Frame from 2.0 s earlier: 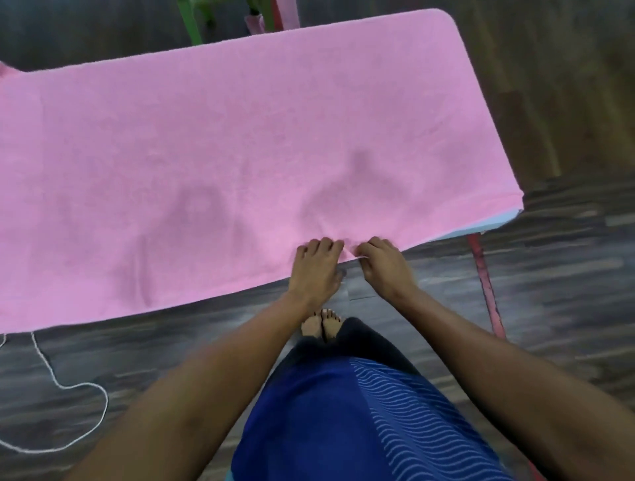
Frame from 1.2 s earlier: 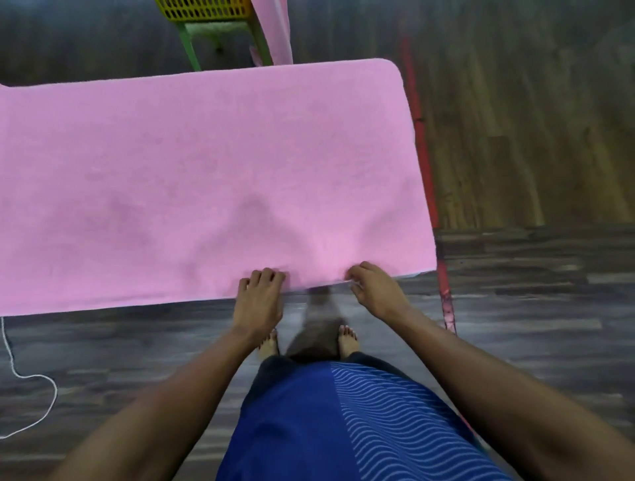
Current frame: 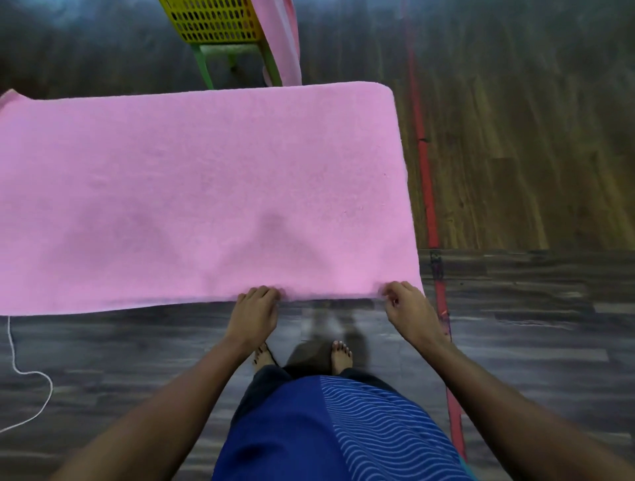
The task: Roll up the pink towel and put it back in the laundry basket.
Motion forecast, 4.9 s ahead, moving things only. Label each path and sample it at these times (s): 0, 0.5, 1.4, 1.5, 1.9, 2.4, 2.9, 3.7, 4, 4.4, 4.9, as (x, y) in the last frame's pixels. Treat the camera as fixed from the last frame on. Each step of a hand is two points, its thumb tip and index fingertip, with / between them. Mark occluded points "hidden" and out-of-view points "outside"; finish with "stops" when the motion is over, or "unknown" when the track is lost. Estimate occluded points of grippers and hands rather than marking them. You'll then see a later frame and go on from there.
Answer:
pink towel: (208, 198) (235, 192) (235, 192) (235, 192) (235, 192) (235, 192) (3, 155) (30, 140) (37, 138) (39, 141) (32, 138)
left hand: (269, 308)/(276, 300) (91, 332)/(96, 331) outside outside outside outside outside outside (2, 120)/(5, 117) outside/(8, 119) outside
right hand: (391, 301)/(383, 295) (183, 286)/(181, 288) outside outside outside outside outside outside outside outside outside

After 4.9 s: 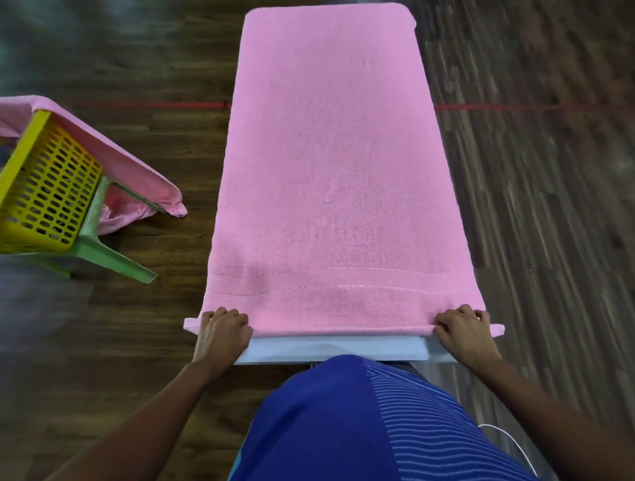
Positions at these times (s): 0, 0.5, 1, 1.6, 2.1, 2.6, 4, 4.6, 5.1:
left hand: (244, 326)/(240, 335) (239, 339)/(245, 320) (245, 323)/(243, 331) (240, 330)/(245, 316) (239, 316)/(244, 309) (249, 310)/(248, 311) (243, 309)/(246, 301) (242, 320)/(245, 301) (239, 294)/(239, 287)
right hand: (441, 324)/(440, 332) (440, 330)/(437, 318) (439, 326)/(438, 325) (442, 327)/(437, 313) (443, 312)/(441, 308) (437, 303)/(435, 300) (432, 301)/(429, 294) (433, 315)/(429, 300) (442, 291)/(439, 283)

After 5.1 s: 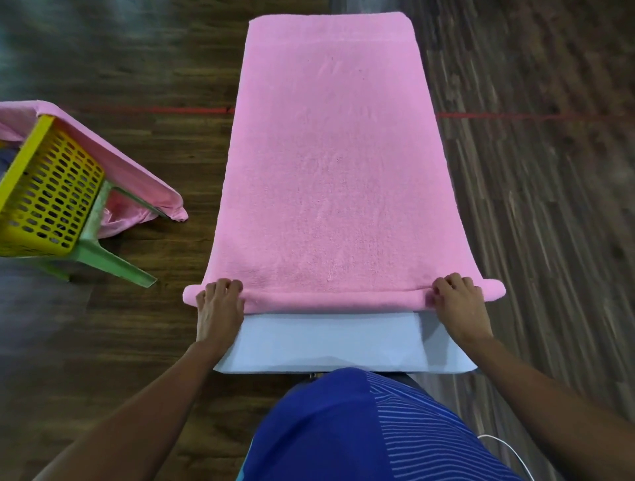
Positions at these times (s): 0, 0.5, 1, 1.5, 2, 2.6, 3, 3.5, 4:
pink towel: (335, 169) (335, 169) (336, 170) (337, 174) (337, 181) (335, 178) (336, 186) (336, 191) (337, 193)
left hand: (239, 302)/(238, 295) (243, 304)/(240, 313) (237, 326)/(241, 303) (236, 298)/(238, 290) (241, 299)/(241, 299) (242, 302)/(244, 299) (242, 304)/(245, 291) (243, 292)/(243, 280) (244, 297)/(244, 297)
right hand: (443, 301)/(440, 293) (433, 302)/(434, 301) (436, 316)/(429, 299) (443, 305)/(437, 296) (432, 298)/(433, 296) (430, 298)/(429, 292) (434, 303)/(428, 289) (430, 286)/(432, 281) (426, 296)/(427, 289)

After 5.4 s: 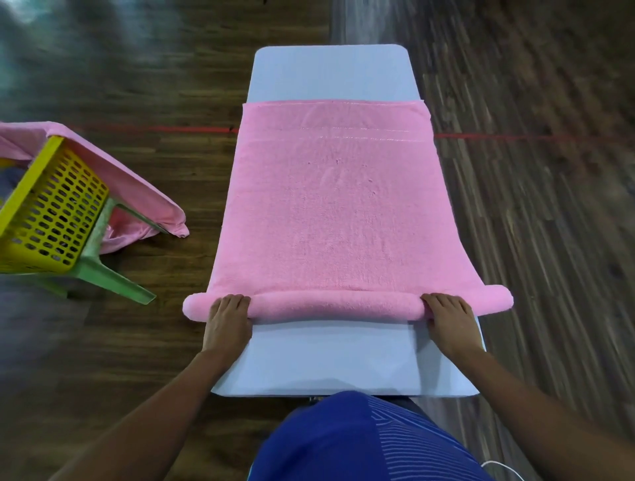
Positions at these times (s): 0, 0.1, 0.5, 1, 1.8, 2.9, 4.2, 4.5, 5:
pink towel: (339, 223) (339, 225) (340, 234) (340, 243) (340, 252) (341, 255) (339, 268) (341, 268) (340, 278)
left hand: (243, 324)/(245, 306) (248, 317)/(247, 311) (244, 312)/(249, 302) (254, 311)/(247, 313) (256, 308)/(254, 304) (255, 303)/(256, 296) (262, 306)/(256, 300) (258, 285)/(254, 281) (266, 301)/(262, 295)
right hand: (435, 324)/(428, 304) (430, 316)/(426, 304) (437, 312)/(432, 303) (428, 310)/(424, 307) (423, 309)/(421, 303) (429, 313)/(423, 302) (415, 310)/(416, 301) (426, 290)/(423, 286) (411, 304)/(412, 298)

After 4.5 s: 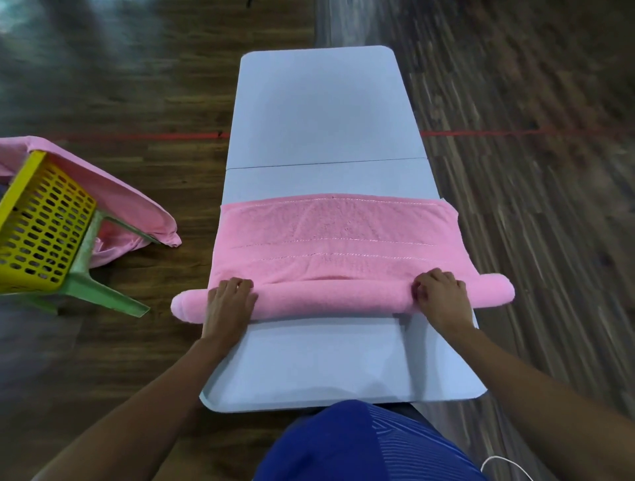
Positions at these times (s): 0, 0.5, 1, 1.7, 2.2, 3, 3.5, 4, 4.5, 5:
pink towel: (337, 274) (336, 284) (340, 283) (337, 284) (333, 289) (335, 271) (337, 257) (337, 275) (341, 289) (299, 290)
left hand: (253, 296)/(250, 292) (263, 312)/(258, 305) (260, 323)/(259, 295) (269, 320)/(262, 295) (252, 292)/(250, 279) (257, 289)/(247, 262) (320, 276)/(295, 270) (328, 297)/(328, 304) (284, 320)/(268, 296) (219, 323)/(208, 310)
right hand: (424, 293)/(420, 288) (410, 308)/(410, 300) (400, 327)/(407, 300) (394, 320)/(408, 287) (405, 288)/(410, 276) (399, 287)/(408, 261) (360, 262)/(379, 256) (310, 269)/(371, 250) (325, 301)/(360, 254) (286, 294)/(301, 253)

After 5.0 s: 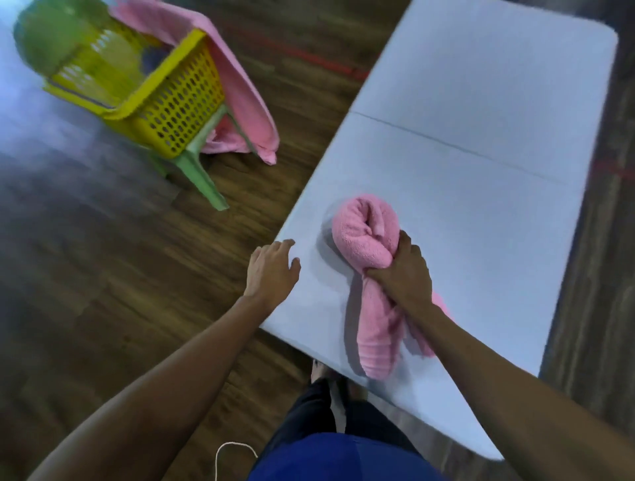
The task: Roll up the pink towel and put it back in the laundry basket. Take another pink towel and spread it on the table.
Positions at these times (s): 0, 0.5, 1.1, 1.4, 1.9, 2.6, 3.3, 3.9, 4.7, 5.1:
pink towel: (375, 268) (209, 223) (99, 120) (93, 57) (109, 47) (163, 120) (143, 90) stops
pink towel: (230, 79) (230, 79) (230, 79) (230, 79) (230, 79) (230, 79) (230, 79) (230, 79) (230, 79) (210, 68)
left hand: (295, 256)/(291, 240) (110, 231)/(122, 230) (29, 107)/(41, 107) (34, 52)/(46, 52) (71, 48)/(78, 49) (98, 82)/(107, 81) (100, 47)/(109, 43) (193, 42)/(202, 45) (200, 2)/(203, 4) (209, 33)/(211, 32)
right hand: (362, 266)/(396, 236) (183, 225)/(215, 192) (75, 113)/(109, 84) (68, 46)/(109, 30) (90, 42)/(119, 19) (141, 125)/(160, 103) (123, 55)/(131, 54) (205, 58)/(210, 59) outside (220, 13)/(218, 17)

